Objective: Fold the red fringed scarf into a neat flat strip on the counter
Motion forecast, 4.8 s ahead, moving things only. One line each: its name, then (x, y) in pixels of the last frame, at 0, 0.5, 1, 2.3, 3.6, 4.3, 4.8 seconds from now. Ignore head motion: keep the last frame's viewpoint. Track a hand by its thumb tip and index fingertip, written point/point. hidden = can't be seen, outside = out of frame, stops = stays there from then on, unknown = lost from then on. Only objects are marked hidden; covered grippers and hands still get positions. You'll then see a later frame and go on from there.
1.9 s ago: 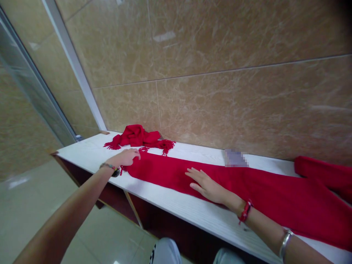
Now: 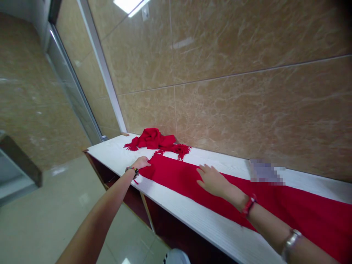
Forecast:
red fringed scarf: (223, 189) (217, 186) (220, 188) (217, 186) stops
left hand: (150, 163)/(149, 161) (159, 155)/(160, 153) (154, 156)/(155, 154) (137, 146)/(135, 141) (141, 177)/(148, 171) (134, 165)/(135, 160) (146, 162)/(149, 160)
right hand: (199, 182)/(196, 173) (179, 176)/(180, 169) unknown

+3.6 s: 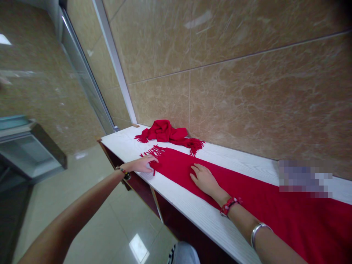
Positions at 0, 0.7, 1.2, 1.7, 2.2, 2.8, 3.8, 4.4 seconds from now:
left hand: (151, 170)/(158, 165) (143, 157)/(145, 152) (155, 156)/(159, 153) (158, 152)/(159, 151) (162, 151)/(163, 148) (153, 146)/(153, 145) (145, 152)/(147, 149) (145, 152)/(144, 150)

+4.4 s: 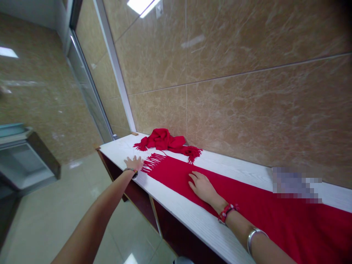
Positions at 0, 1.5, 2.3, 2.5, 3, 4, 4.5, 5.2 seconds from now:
red fringed scarf: (231, 194) hidden (243, 198) (234, 197) (232, 196) (229, 194) (246, 205) (246, 207)

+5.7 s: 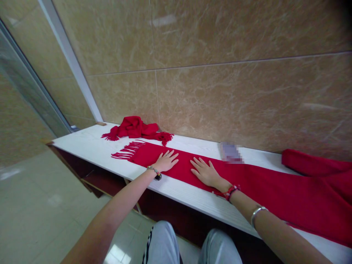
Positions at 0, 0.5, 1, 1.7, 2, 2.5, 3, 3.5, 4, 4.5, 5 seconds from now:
left hand: (177, 159)/(178, 153) (134, 149)/(133, 146) (170, 176)/(178, 175) (191, 173)/(192, 174) (191, 174)/(192, 173) (203, 176)/(204, 174) (204, 178)/(205, 176) (204, 177)/(206, 179) (203, 180)/(207, 183) (204, 179)/(207, 180) (205, 180)/(205, 181)
right hand: (192, 169)/(190, 160) (193, 171)/(190, 162) (206, 190)/(199, 179) (220, 187)/(207, 178) (223, 186)/(218, 181) (232, 188)/(227, 182) (232, 186)/(229, 187) (230, 189)/(227, 184) (221, 187)/(222, 189) (222, 186)/(220, 187) (215, 185)/(214, 184)

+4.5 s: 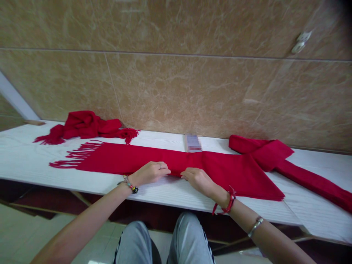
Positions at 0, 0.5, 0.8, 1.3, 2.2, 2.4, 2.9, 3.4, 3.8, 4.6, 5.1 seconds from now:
left hand: (166, 173)/(169, 174) (167, 175)/(168, 175) (165, 176)/(167, 177) (165, 180)/(173, 179) (134, 182)/(143, 170) (149, 181)/(157, 173) (148, 173)/(152, 169) (147, 172)/(150, 169) (126, 173)/(132, 172) (109, 169)/(116, 167) (112, 169)/(119, 166)
right hand: (182, 177)/(182, 178) (177, 177)/(177, 176) (177, 180)/(178, 181) (178, 180)/(177, 183) (180, 182)/(173, 183) (180, 180)/(172, 177) (173, 179)/(169, 173) (159, 173)/(161, 173) (157, 181)/(157, 182) (160, 174)/(159, 175) (161, 174)/(159, 174)

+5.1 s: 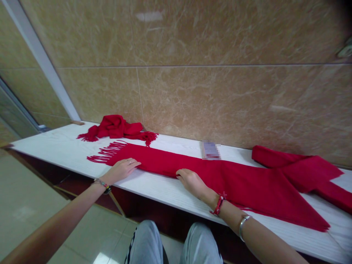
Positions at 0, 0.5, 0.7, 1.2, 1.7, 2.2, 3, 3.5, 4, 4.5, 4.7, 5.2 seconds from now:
red fringed scarf: (191, 168) (187, 169) (185, 167) (186, 167) (186, 169) (188, 170) (187, 169) (185, 169) (188, 171) (187, 171) stops
left hand: (134, 167)/(140, 165) (137, 170)/(147, 164) (137, 170)/(146, 164) (135, 171)/(145, 165) (135, 172)/(145, 166) (135, 172)/(144, 166) (138, 171)/(146, 163) (162, 169)/(168, 159) (171, 172)/(174, 163) (165, 169)/(169, 162) (164, 170)/(165, 160) (174, 168)/(172, 157)
right hand: (178, 177)/(176, 177) (176, 181)/(172, 183) (176, 180)/(172, 182) (177, 177)/(175, 180) (177, 178)/(175, 180) (182, 183)/(176, 182) (180, 184)/(172, 178) (193, 179)/(190, 166) (180, 173)/(178, 160) (173, 175)/(170, 164) (181, 182)/(175, 172) (180, 170)/(182, 160)

